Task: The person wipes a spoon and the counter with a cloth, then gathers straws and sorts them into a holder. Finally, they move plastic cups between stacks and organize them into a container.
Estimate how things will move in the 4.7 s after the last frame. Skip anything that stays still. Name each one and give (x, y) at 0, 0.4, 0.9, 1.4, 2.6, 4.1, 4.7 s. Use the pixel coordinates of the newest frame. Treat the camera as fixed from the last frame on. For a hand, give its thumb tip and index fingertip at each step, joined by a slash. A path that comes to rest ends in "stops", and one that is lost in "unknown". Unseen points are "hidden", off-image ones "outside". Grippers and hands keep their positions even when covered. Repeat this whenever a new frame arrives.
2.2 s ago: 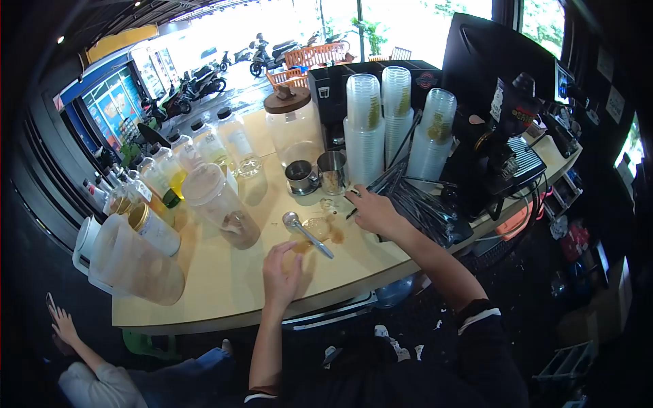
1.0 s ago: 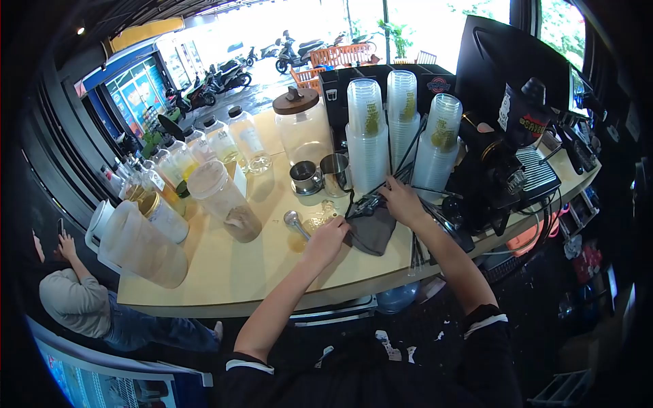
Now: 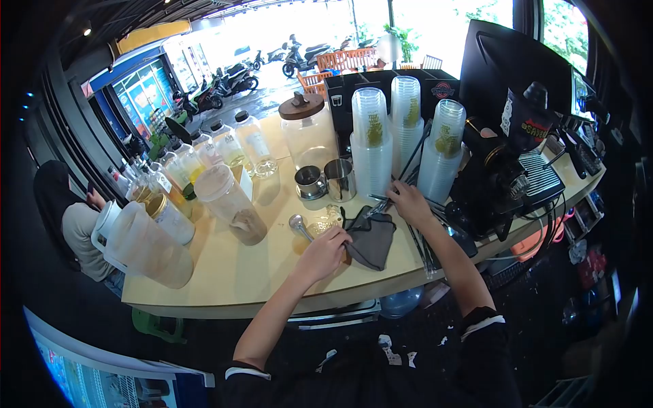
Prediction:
dark grey cloth: (370, 242) (352, 241) (350, 242) (353, 239) (312, 224) (295, 220) (292, 251)
metal spoon: (306, 233) (306, 233) (302, 235) (292, 241) (243, 250) (250, 238) (268, 230)
left hand: (343, 246)/(348, 239) (320, 239)/(329, 227) (312, 241)/(310, 239) (297, 242)/(295, 240) (243, 263)/(244, 256) (254, 257)/(255, 245) (271, 241)/(271, 232)
right hand: (397, 199)/(389, 190) (398, 204)/(388, 190) (392, 219)/(381, 199) (326, 237)/(337, 220) (307, 219)/(306, 209) (286, 236)/(286, 214) (306, 257)/(305, 241)

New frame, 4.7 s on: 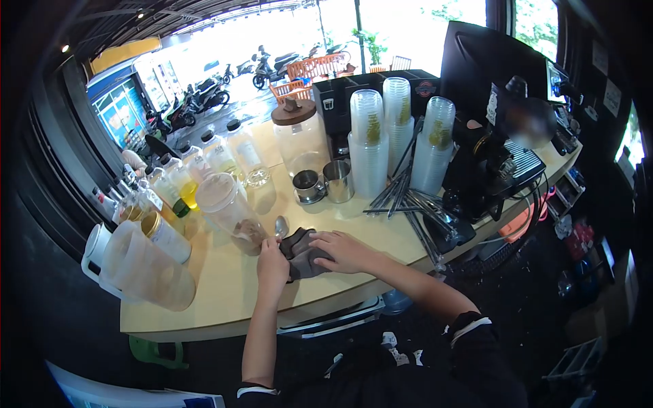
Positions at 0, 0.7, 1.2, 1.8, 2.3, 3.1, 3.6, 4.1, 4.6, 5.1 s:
dark grey cloth: (304, 255) (317, 251) stops
stack of clear plastic cups: (368, 145) (370, 140) (354, 146) (340, 145) stops
bunch of wrapped black straws: (398, 198) (398, 198) (393, 195) (393, 196) (389, 199) (383, 205) (395, 191) (381, 185) (355, 189) (336, 205)
left hand: (279, 248)/(278, 238) (398, 163)/(353, 133) (375, 162)/(338, 130) (358, 174)/(320, 157) (314, 197)/(298, 184) (386, 192)/(370, 177) (396, 195)/(386, 181) (383, 189)/(376, 181) (364, 197)/(353, 192) (346, 216)/(332, 214)
right hand: (318, 259)/(314, 243) (415, 222)/(413, 210) (414, 220)/(410, 205) (415, 210)/(411, 206) (387, 220)/(382, 216) (408, 201)/(406, 197) (416, 209)/(411, 199) (408, 204)/(405, 196) (409, 195)/(409, 190) (405, 190)/(403, 188)

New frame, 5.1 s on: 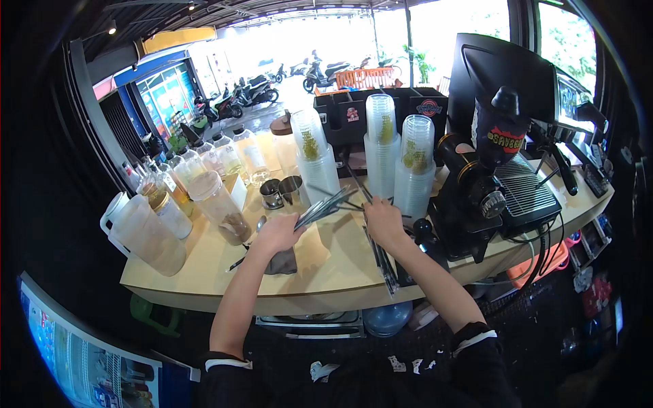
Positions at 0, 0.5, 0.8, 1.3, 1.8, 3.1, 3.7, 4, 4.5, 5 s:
bunch of wrapped black straws: (309, 215) (289, 216) (307, 212) (331, 210) (331, 208) (328, 215) (326, 214) (298, 209) (270, 212) (273, 210)
left hand: (303, 226)/(293, 222) (293, 228)/(284, 235) (319, 210)/(319, 221) (337, 204)/(336, 221) (341, 205)/(341, 215) (339, 224)/(335, 220) (346, 208)/(341, 216) (310, 197)/(312, 207) (283, 202)/(283, 208) (286, 200)/(286, 206)
right hand: (374, 212)/(373, 209) (353, 226)/(354, 223) (336, 221)/(330, 213) (344, 216)/(340, 208) (362, 207)/(363, 195) (312, 223)/(323, 203) (304, 179)/(305, 177) (354, 174)/(358, 170) (352, 174)/(354, 174) (357, 210)/(368, 207)

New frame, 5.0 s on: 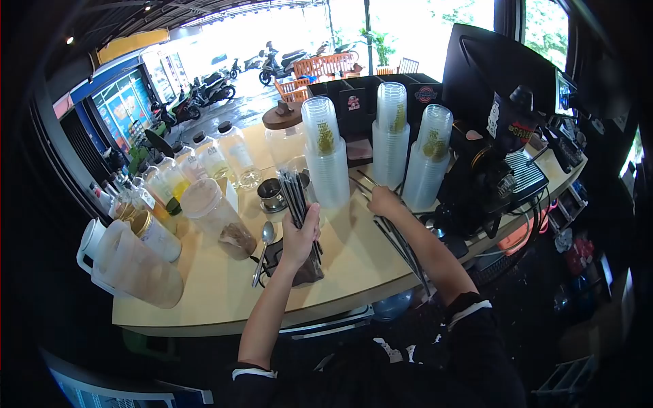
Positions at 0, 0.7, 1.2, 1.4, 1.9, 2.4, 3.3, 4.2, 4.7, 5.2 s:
bunch of wrapped black straws: (301, 216) (374, 237) (386, 233) (383, 233) (353, 227) (328, 233) (329, 233) (331, 239) (340, 236) (348, 240)
left hand: (316, 203)/(314, 210) (395, 232)/(390, 234) (398, 238)/(397, 235) (396, 235)/(398, 234) (368, 218)/(372, 216) (343, 221)/(347, 217) (361, 235)/(348, 224) (344, 223)/(350, 224) (345, 214)/(359, 224) (360, 229)/(369, 237)
right hand: (369, 202)/(378, 197) (373, 190)/(371, 180) (386, 190)/(383, 181) (392, 195)/(387, 186) (392, 250)/(395, 246) (368, 232)/(372, 229) (359, 193)/(341, 201) (386, 184)/(376, 183) (352, 272)/(344, 268) (362, 215)/(356, 221)

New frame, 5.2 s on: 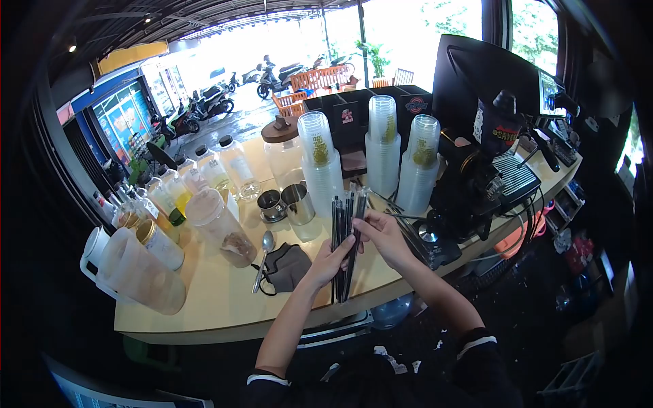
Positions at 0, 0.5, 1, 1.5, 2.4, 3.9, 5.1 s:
bunch of wrapped black straws: (343, 244) (342, 245) (337, 243) (338, 242) (338, 243) (339, 239) (367, 208)
left hand: (353, 234)/(363, 241) (353, 230)/(363, 237) (350, 226)/(357, 227) (352, 224)/(356, 224) (346, 224)/(359, 228) (347, 220)/(357, 222) (383, 218)/(378, 222)
right hand: (355, 221)/(349, 226) (345, 223)/(350, 227) (353, 213)/(355, 213) (355, 209)/(353, 212) (345, 218)/(350, 215) (369, 192)/(368, 191) (371, 161)/(370, 155)

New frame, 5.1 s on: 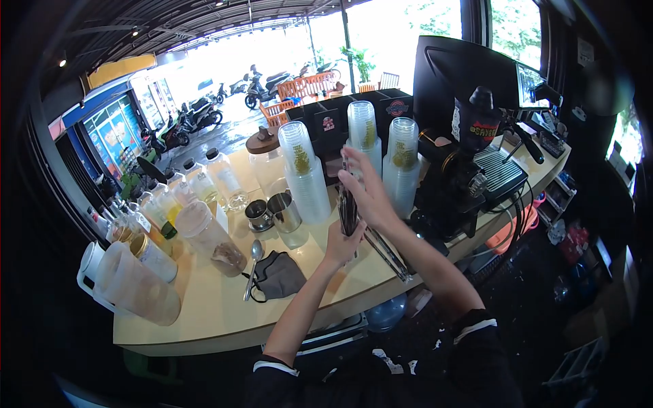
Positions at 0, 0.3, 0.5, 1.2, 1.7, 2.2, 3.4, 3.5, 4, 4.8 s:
bunch of wrapped black straws: (348, 212) (348, 231) (347, 232) (334, 206) (376, 58) (390, 70) (381, 86) stops
left hand: (365, 222)/(361, 225) (366, 225)/(361, 226) (365, 223)/(359, 219) (350, 227)/(345, 222) (359, 130)/(346, 109) (364, 116)/(361, 92) (345, 129)/(344, 102) (345, 134)/(345, 106) (335, 220)/(331, 200) (355, 211)/(350, 211)
right hand: (346, 167)/(347, 160) (326, 203)/(331, 203) (323, 197)/(326, 189) (310, 183)/(313, 185) (365, 23)/(367, 30) (377, 44)/(379, 46) (377, 78)/(384, 72) (375, 71)/(384, 69) (347, 172)/(345, 169) (364, 202)/(366, 202)

